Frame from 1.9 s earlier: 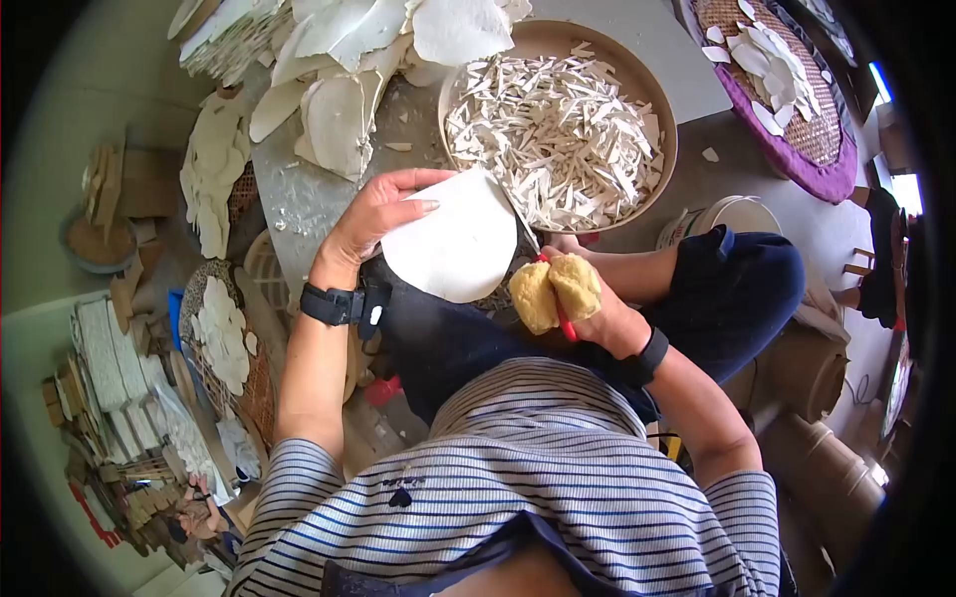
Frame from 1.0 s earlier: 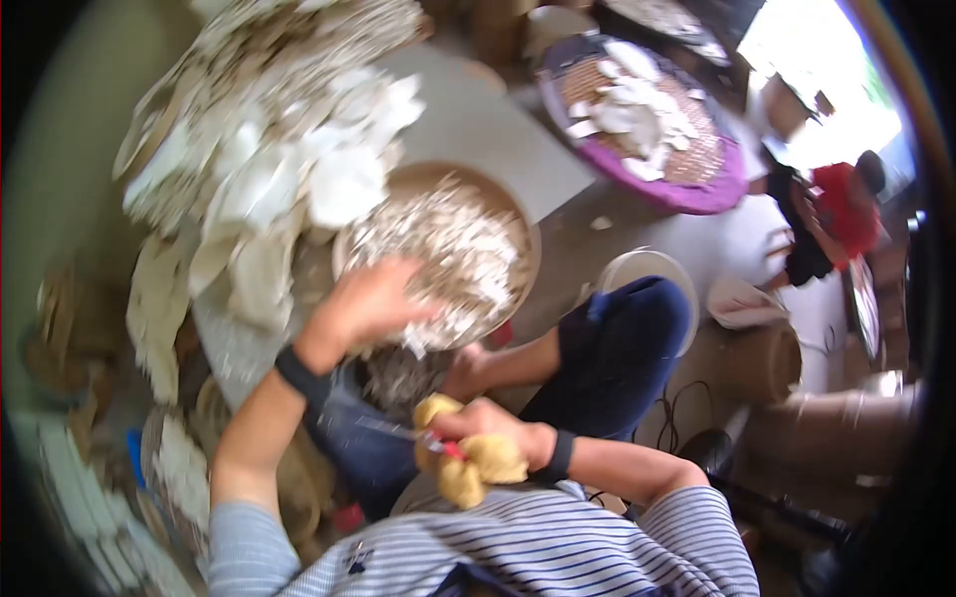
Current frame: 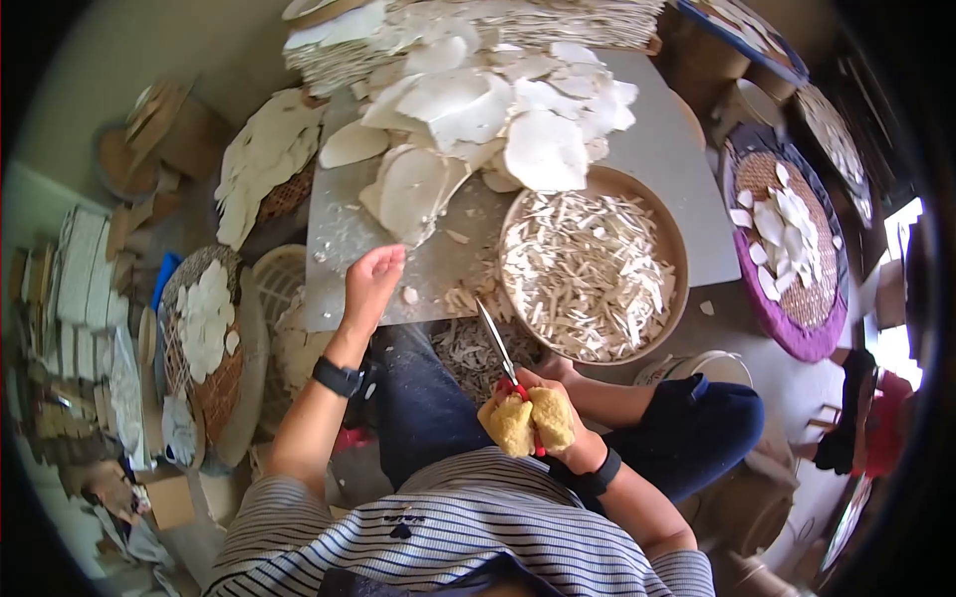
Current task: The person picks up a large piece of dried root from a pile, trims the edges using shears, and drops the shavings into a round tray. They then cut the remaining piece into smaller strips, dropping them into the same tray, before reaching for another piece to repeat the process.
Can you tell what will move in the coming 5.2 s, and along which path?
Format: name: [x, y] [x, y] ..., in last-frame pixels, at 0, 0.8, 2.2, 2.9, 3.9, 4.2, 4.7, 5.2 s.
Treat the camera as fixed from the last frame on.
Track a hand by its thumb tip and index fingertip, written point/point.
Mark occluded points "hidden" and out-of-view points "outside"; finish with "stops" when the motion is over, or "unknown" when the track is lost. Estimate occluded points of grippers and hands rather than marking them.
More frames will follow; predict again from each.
red shears with yellow padded handles: [517, 390] [492, 408] [520, 362] [502, 361] [501, 365] [503, 353] stops
oval white root slice: [412, 191] [405, 193] [456, 306] [438, 319] [430, 309] [439, 309] [430, 302] [437, 299]
left hand: [401, 267]/[400, 248] [380, 215]/[379, 208] [447, 332]/[419, 288] [421, 335]/[409, 293] [410, 320]/[394, 286] [412, 315]/[398, 292] [441, 317]/[428, 294] [443, 323]/[402, 291]
right hand: [503, 406]/[503, 401] [486, 432]/[485, 419] [500, 378]/[489, 362] [487, 385]/[474, 367] [489, 389]/[478, 375] [483, 382]/[476, 363] [480, 395]/[477, 377] [484, 378]/[477, 366]

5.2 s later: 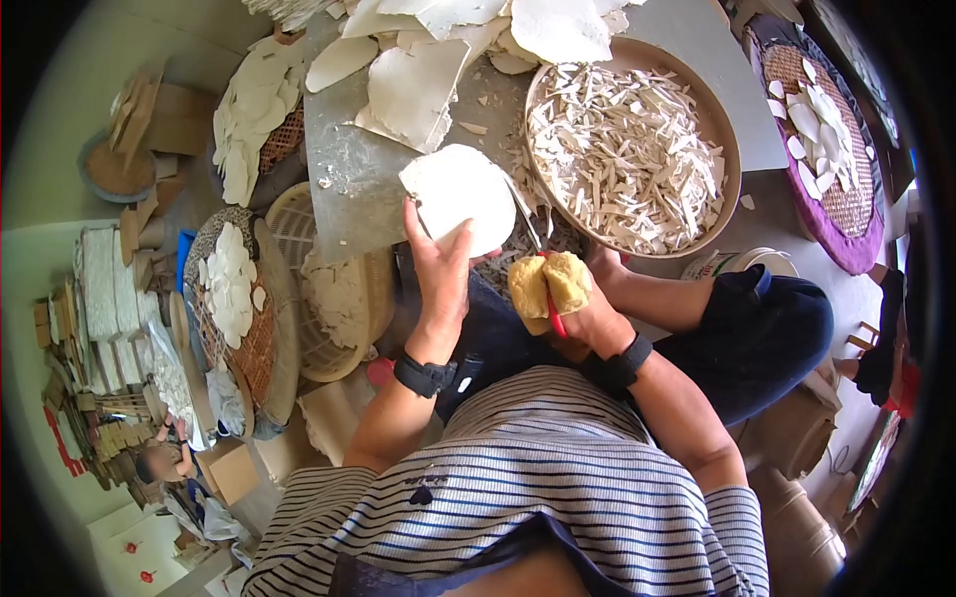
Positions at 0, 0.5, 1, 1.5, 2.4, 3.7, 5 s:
oval white root slice: [460, 199] [474, 202] [488, 218] [483, 222] [431, 174] [437, 162] [457, 222]
left hand: [471, 224]/[417, 196] [473, 231]/[423, 186] [484, 245]/[447, 196] [474, 247]/[451, 186] [416, 193]/[409, 168] [413, 183]/[416, 177] [428, 224]/[423, 188]
right hand: [527, 284]/[518, 271] [532, 292]/[517, 266] [528, 294]/[522, 274] [561, 248]/[527, 260] [536, 286]/[522, 277] [528, 307]/[520, 283] [537, 275]/[521, 253]

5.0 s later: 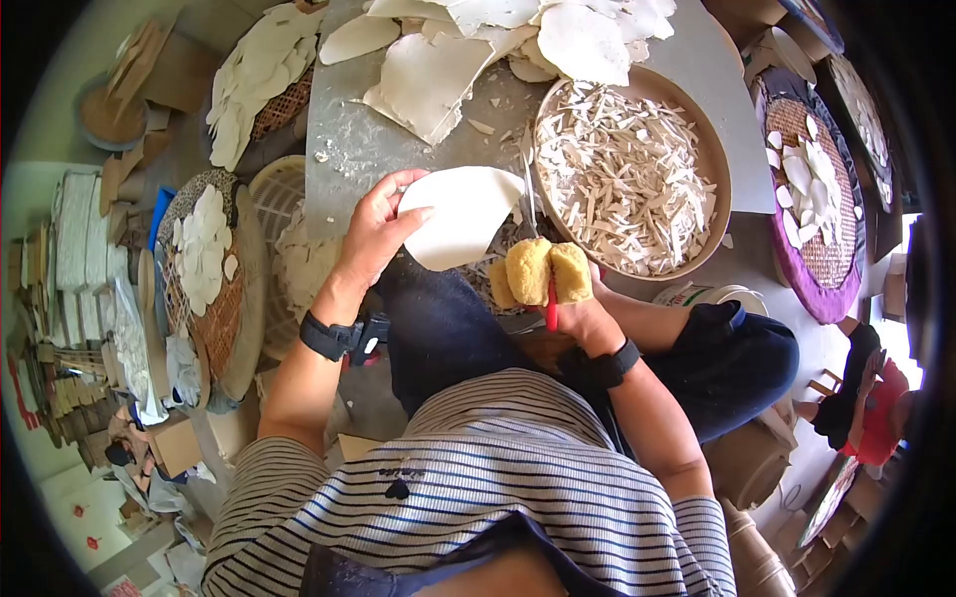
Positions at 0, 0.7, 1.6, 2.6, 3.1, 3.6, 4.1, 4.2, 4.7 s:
red shears with yellow padded handles: [539, 248] [525, 293] [514, 312] [534, 306] [581, 265] [569, 280] [558, 280] [558, 280] [546, 282]
large angular white root slice: [426, 84] [426, 84] [426, 84] [411, 98] [493, 201] [480, 200] [468, 182] [471, 182] [466, 196]
left hand: [428, 212]/[428, 177] [512, 182]/[513, 140] [240, 325]/[243, 315] [372, 136]/[367, 118] [453, 237]/[436, 195] [444, 223]/[406, 175] [446, 198]/[406, 141] [447, 201]/[412, 144] [445, 204]/[412, 154]
right hand: [525, 278]/[512, 255] [511, 307]/[514, 299] [517, 341]/[505, 315] [526, 342]/[528, 311] [567, 301]/[552, 281] [557, 310]/[540, 290] [540, 314]/[525, 297] [539, 319]/[525, 299] [523, 330]/[515, 299]

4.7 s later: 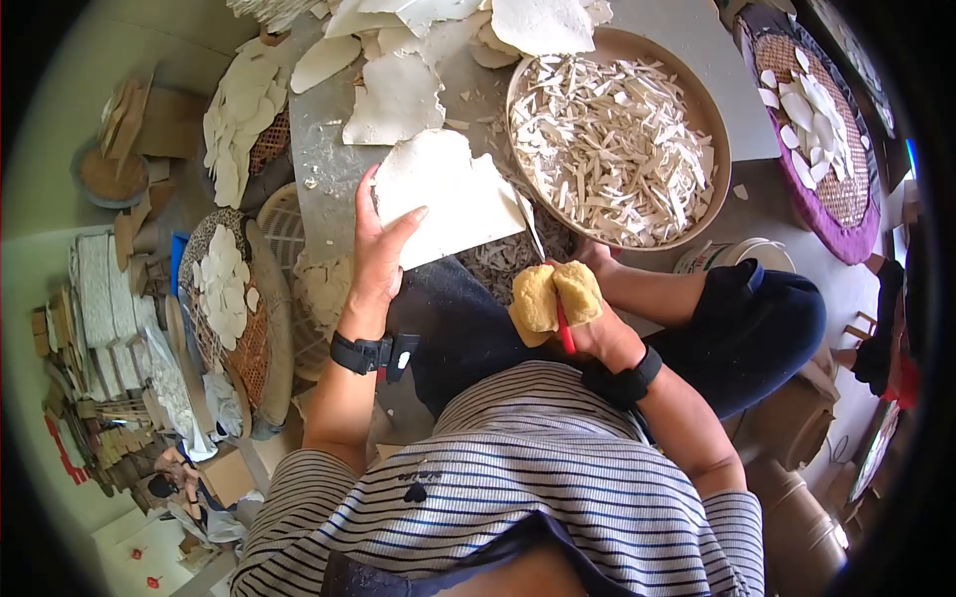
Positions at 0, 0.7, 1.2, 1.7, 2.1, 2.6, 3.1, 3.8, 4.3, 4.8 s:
red shears with yellow padded handles: [547, 269] [542, 273] [545, 273] [544, 287] [554, 279] [539, 268] [548, 258] [565, 260] [556, 262] [579, 243]
large angular white root slice: [442, 199] [448, 206] [448, 216] [430, 224] [407, 183] [435, 178] [482, 154] [484, 162] [467, 169] [463, 217]
left hand: [423, 211]/[385, 167] [423, 217]/[394, 170] [427, 229]/[399, 176] [410, 225]/[408, 163] [368, 195]/[380, 163] [424, 212]/[428, 208] [460, 205]/[460, 190] [497, 211]/[502, 202] [481, 214]/[483, 207] [416, 242]/[424, 212]
right hand: [530, 322]/[517, 291] [522, 318]/[522, 290] [526, 310]/[527, 292] [541, 333]/[546, 307] [554, 315]/[557, 287] [524, 339]/[518, 260] [568, 254]/[544, 252] [549, 293]/[550, 276] [553, 280]/[545, 270] [563, 272]/[550, 270]

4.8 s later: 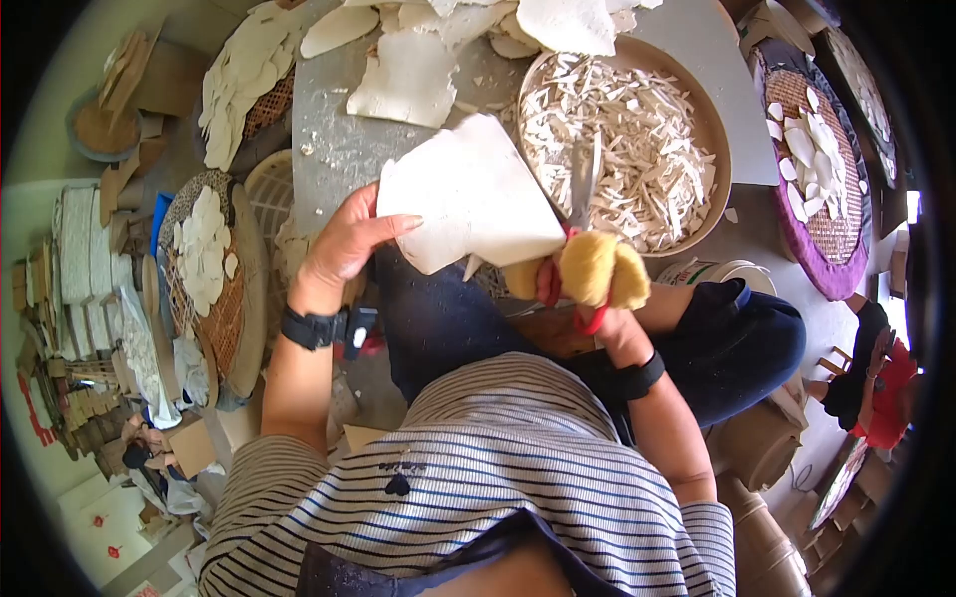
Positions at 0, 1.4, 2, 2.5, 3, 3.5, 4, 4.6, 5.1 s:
red shears with yellow padded handles: [578, 239] [579, 253] [579, 258] [569, 257] [551, 255] [553, 257] [565, 247] [559, 247] [547, 243]
large angular white root slice: [468, 197] [474, 158] [511, 161] [505, 172] [478, 200] [460, 215] [470, 199] [473, 187] [462, 182]
left hand: [415, 217]/[427, 188] [467, 209]/[460, 184] [490, 190]/[454, 140] [478, 198]/[450, 145] [451, 230]/[433, 179] [428, 236]/[418, 177] [430, 213]/[414, 168] [449, 214]/[427, 181] [456, 204]/[415, 157]
right hand: [559, 266]/[545, 263] [573, 269]/[548, 269] [594, 241]/[555, 255] [532, 305]/[531, 277] [537, 276]/[525, 263] [561, 262]/[548, 238] [547, 275]/[538, 256] [537, 272]/[531, 265] [531, 272]/[511, 260]

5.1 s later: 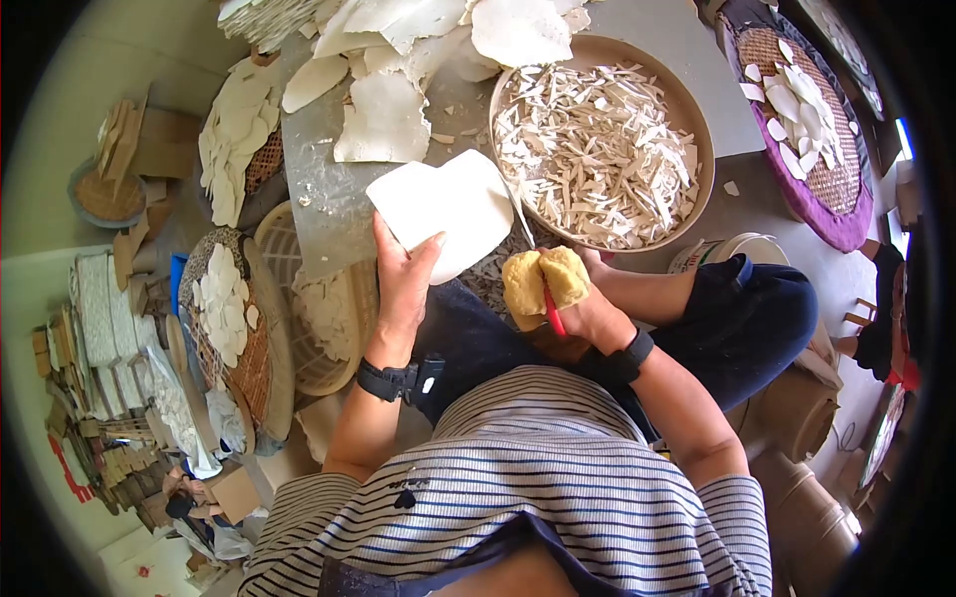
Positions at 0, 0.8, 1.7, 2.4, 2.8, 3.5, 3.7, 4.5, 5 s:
red shears with yellow padded handles: [536, 257] [544, 249] [539, 267] [546, 284] [544, 282] [557, 275] [565, 284] [578, 269] [529, 377]
large angular white root slice: [445, 213] [459, 218] [427, 174] [497, 196] [502, 191] [516, 181] [530, 188] [488, 131] hidden
left hand: [441, 235]/[398, 197] [454, 257]/[408, 214] [387, 195]/[370, 165] [465, 208]/[454, 157] [463, 200]/[466, 171] [471, 198]/[480, 207] [486, 201]/[492, 207] [477, 150]/[479, 131] [766, 130]/[766, 106]
right hand: [524, 287]/[505, 279] [530, 273]/[519, 264] [524, 298]/[522, 285] [535, 328]/[535, 306] [535, 328]/[533, 294] [552, 315]/[535, 282] [576, 286]/[561, 283] [571, 294]/[556, 272] [530, 394]/[528, 373]

